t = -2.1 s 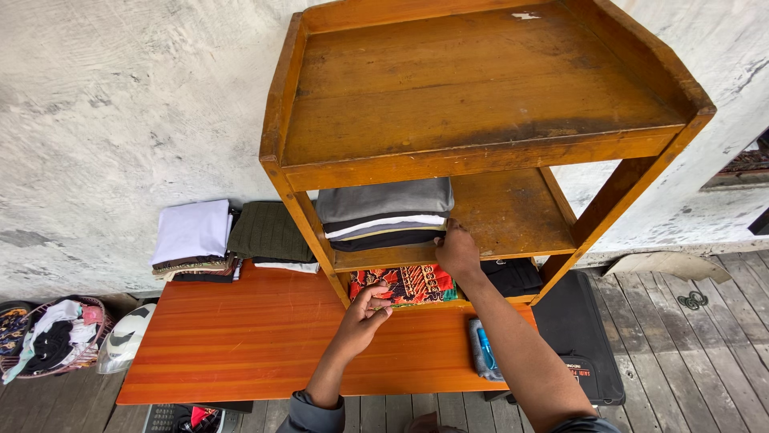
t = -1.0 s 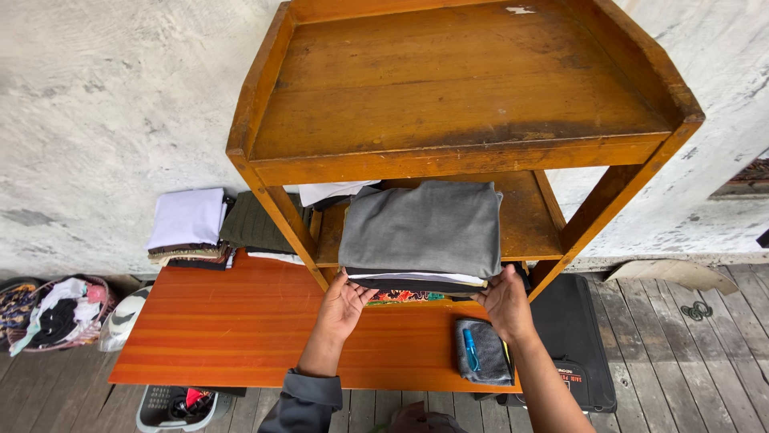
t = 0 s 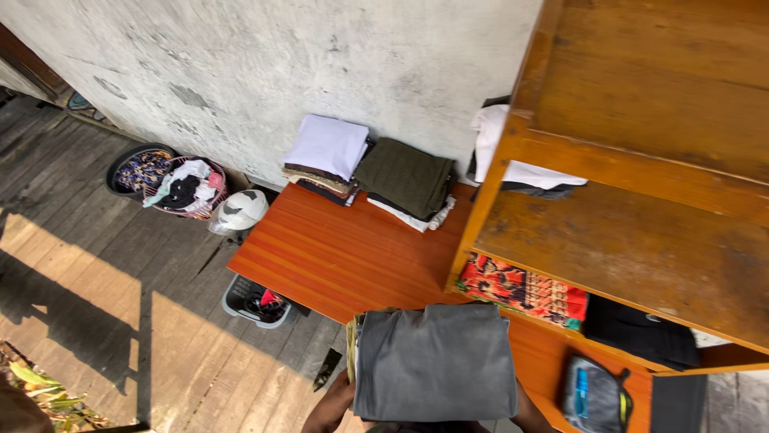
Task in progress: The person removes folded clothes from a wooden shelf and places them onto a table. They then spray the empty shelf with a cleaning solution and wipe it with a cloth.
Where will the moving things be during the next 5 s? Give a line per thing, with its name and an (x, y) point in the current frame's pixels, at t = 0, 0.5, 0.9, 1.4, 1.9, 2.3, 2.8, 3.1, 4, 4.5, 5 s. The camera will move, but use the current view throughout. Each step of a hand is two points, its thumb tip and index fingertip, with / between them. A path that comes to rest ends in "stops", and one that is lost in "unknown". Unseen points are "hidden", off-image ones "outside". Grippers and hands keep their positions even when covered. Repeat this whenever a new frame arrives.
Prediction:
stack of folded clothes with gray top: (433, 363) (352, 340) (369, 314) (334, 255) (288, 202) (293, 201) (293, 202) (298, 196) stops
stack of folded clothes with white top: (517, 156) (517, 156) (517, 156) (517, 156) (517, 156) (517, 156) (517, 156) (517, 156) (517, 156) (517, 156) (505, 139)
left hand: (365, 378)/(373, 365) (282, 344)/(299, 338) (306, 312)/(319, 307) (276, 251)/(294, 255) (236, 190)/(254, 189) (246, 198)/(258, 203) (258, 206)/(258, 207) (259, 212)/(240, 193) (374, 296)/(380, 272) (401, 235)/(409, 225) (481, 160)/(486, 145)
right hand: (482, 379)/(473, 356) (382, 337)/(381, 320) (390, 301)/(389, 292) (370, 266)/(372, 261) (321, 218)/(331, 209) (324, 223)/(330, 233) (313, 231)/(321, 241) (315, 243)/(318, 256) (456, 322)/(439, 309) (533, 254)/(532, 247) (563, 188)/(586, 172)

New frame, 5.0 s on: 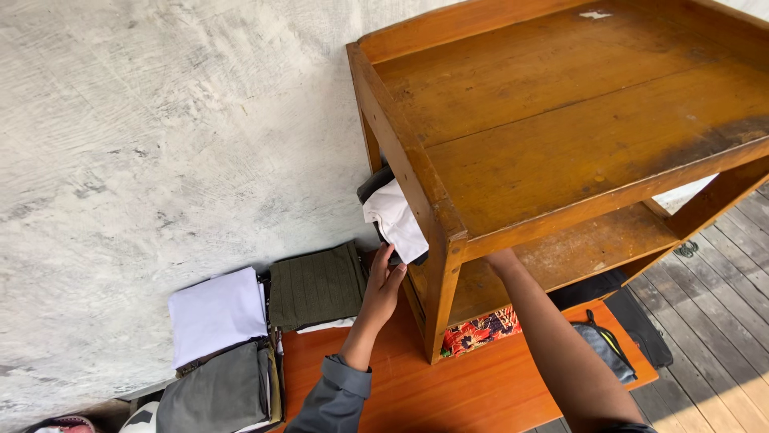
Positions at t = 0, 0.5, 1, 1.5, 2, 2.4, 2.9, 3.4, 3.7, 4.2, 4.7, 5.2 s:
stack of folded clothes with white top: (394, 219) (441, 256) (506, 284) (513, 313) (489, 411) outside (413, 423) (437, 409) (446, 405) (429, 416) (490, 402) (527, 402)
left hand: (400, 263)/(391, 242) (398, 288)/(396, 273) (533, 350)/(508, 320) (505, 362)/(494, 342) outside/(452, 412) outside outside/(388, 425) outside/(423, 419) outside/(432, 415) outside/(404, 417) (479, 427)/(460, 394) (509, 421)/(490, 387)
right hand: (466, 236)/(471, 212) (470, 232)/(474, 222) (546, 318)/(553, 307) (612, 300)/(555, 306) (545, 398)/(526, 388) outside (469, 416)/(461, 421) (476, 394)/(451, 394) (469, 396)/(442, 402) (478, 377)/(453, 391) (515, 397)/(502, 378) (553, 403)/(543, 384)

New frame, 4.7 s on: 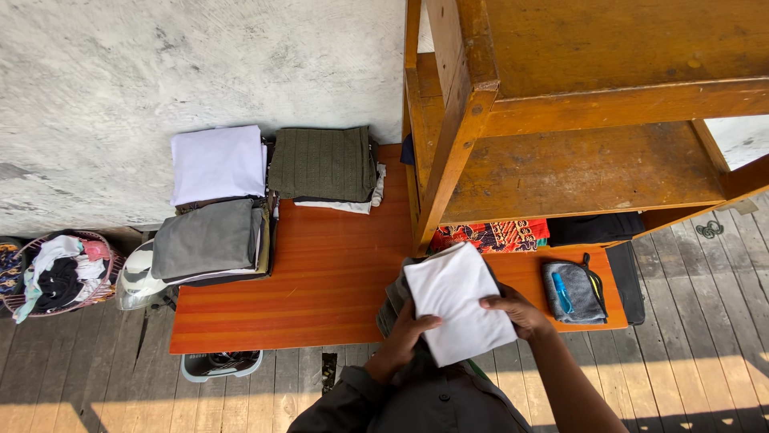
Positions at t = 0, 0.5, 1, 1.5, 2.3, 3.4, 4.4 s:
stack of folded clothes with white top: (457, 303) (490, 307) (438, 299) (434, 300) (426, 310) (415, 313) (431, 295)
folded red batik cloth: (490, 236) (490, 236) (490, 236) (490, 236) (490, 236) (490, 236) (509, 239)
left hand: (438, 320)/(431, 291) (469, 323)/(462, 293) (419, 304)/(417, 300) (406, 295)/(400, 299) (415, 347)/(423, 311) (396, 332)/(391, 327) (437, 332)/(434, 311)
right hand: (482, 305)/(476, 288) (518, 319)/(515, 303) (459, 305)/(458, 299) (452, 303)/(463, 305) (433, 318)/(448, 289) (443, 337)/(455, 318) (494, 230)/(484, 236)

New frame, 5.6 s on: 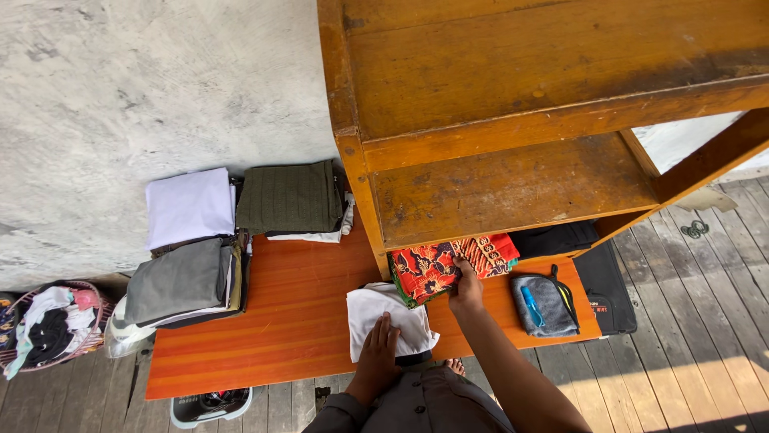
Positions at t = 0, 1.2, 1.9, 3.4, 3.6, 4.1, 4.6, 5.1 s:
folded red batik cloth: (453, 265) (472, 310) (473, 313) (520, 296) stops
folded black trousers: (554, 239) (554, 239) (554, 239) (563, 237) (563, 236) (550, 243) (538, 288) (539, 295)
left hand: (398, 361)/(397, 329) (388, 348)/(387, 327) (393, 350)/(386, 333) (463, 337)/(462, 333) (460, 334)/(461, 328) (487, 294)/(487, 294) (480, 241)/(490, 246) (450, 260)/(481, 260)
right hand: (457, 260)/(456, 258) (472, 316)/(466, 312) (514, 321)/(505, 326) (564, 219)/(553, 218) (560, 218)/(549, 218) (550, 237)/(543, 233) (570, 319)/(559, 318) (596, 322)/(590, 311)

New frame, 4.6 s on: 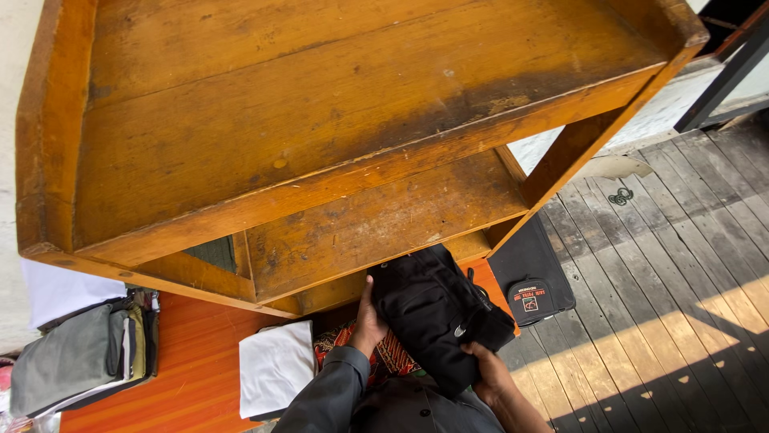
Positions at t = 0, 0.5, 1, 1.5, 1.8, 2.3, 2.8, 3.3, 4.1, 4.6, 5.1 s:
folded black trousers: (437, 315) (434, 325) (323, 384) outside outside (157, 345) (204, 327) stops
left hand: (367, 279)/(388, 277) (330, 309)/(370, 299) outside/(241, 395) outside outside (54, 405)/(61, 376) outside outside (266, 407)/(275, 396) (275, 395)/(283, 381) (323, 364)/(327, 339)
right hand: (466, 346)/(461, 344) (489, 347)/(486, 334) (388, 385)/(384, 377) outside outside/(216, 426) (182, 335)/(196, 322) (235, 340)/(252, 319) (264, 387)/(267, 370) (369, 342)/(366, 333) (380, 333)/(378, 325) (380, 295)/(381, 287)

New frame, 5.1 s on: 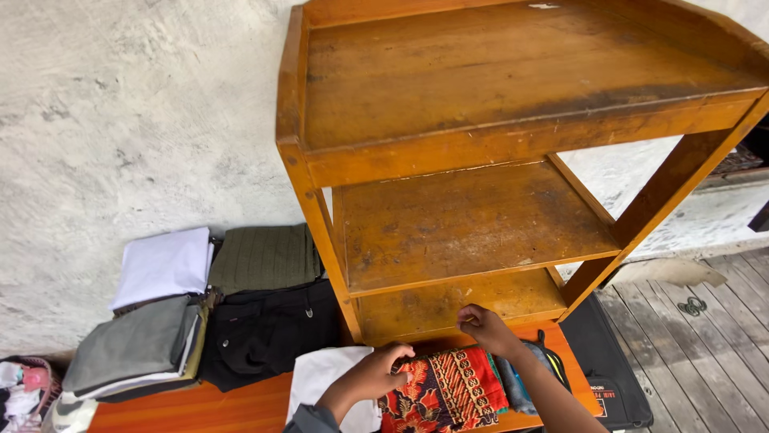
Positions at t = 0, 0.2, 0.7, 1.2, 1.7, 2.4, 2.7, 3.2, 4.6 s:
stack of folded navy clothes and jeans: hidden hidden (418, 274) (416, 266) (426, 299) (434, 307) (428, 315) (424, 315) (443, 330)
left hand: (408, 377)/(410, 354) (424, 348)/(419, 321) (382, 278)/(364, 272) (383, 276)/(364, 273) (369, 305)/(378, 311) (404, 324)/(402, 327) (420, 336)/(414, 343) outside (401, 352)/(412, 353)
right hand: (460, 325)/(460, 319) (459, 310)/(463, 297) (456, 272)/(468, 255) (447, 268)/(459, 255) (474, 282)/(466, 294) (472, 292)/(469, 286) (464, 309)/(462, 298) (423, 338)/(421, 343) (506, 344)/(503, 352)

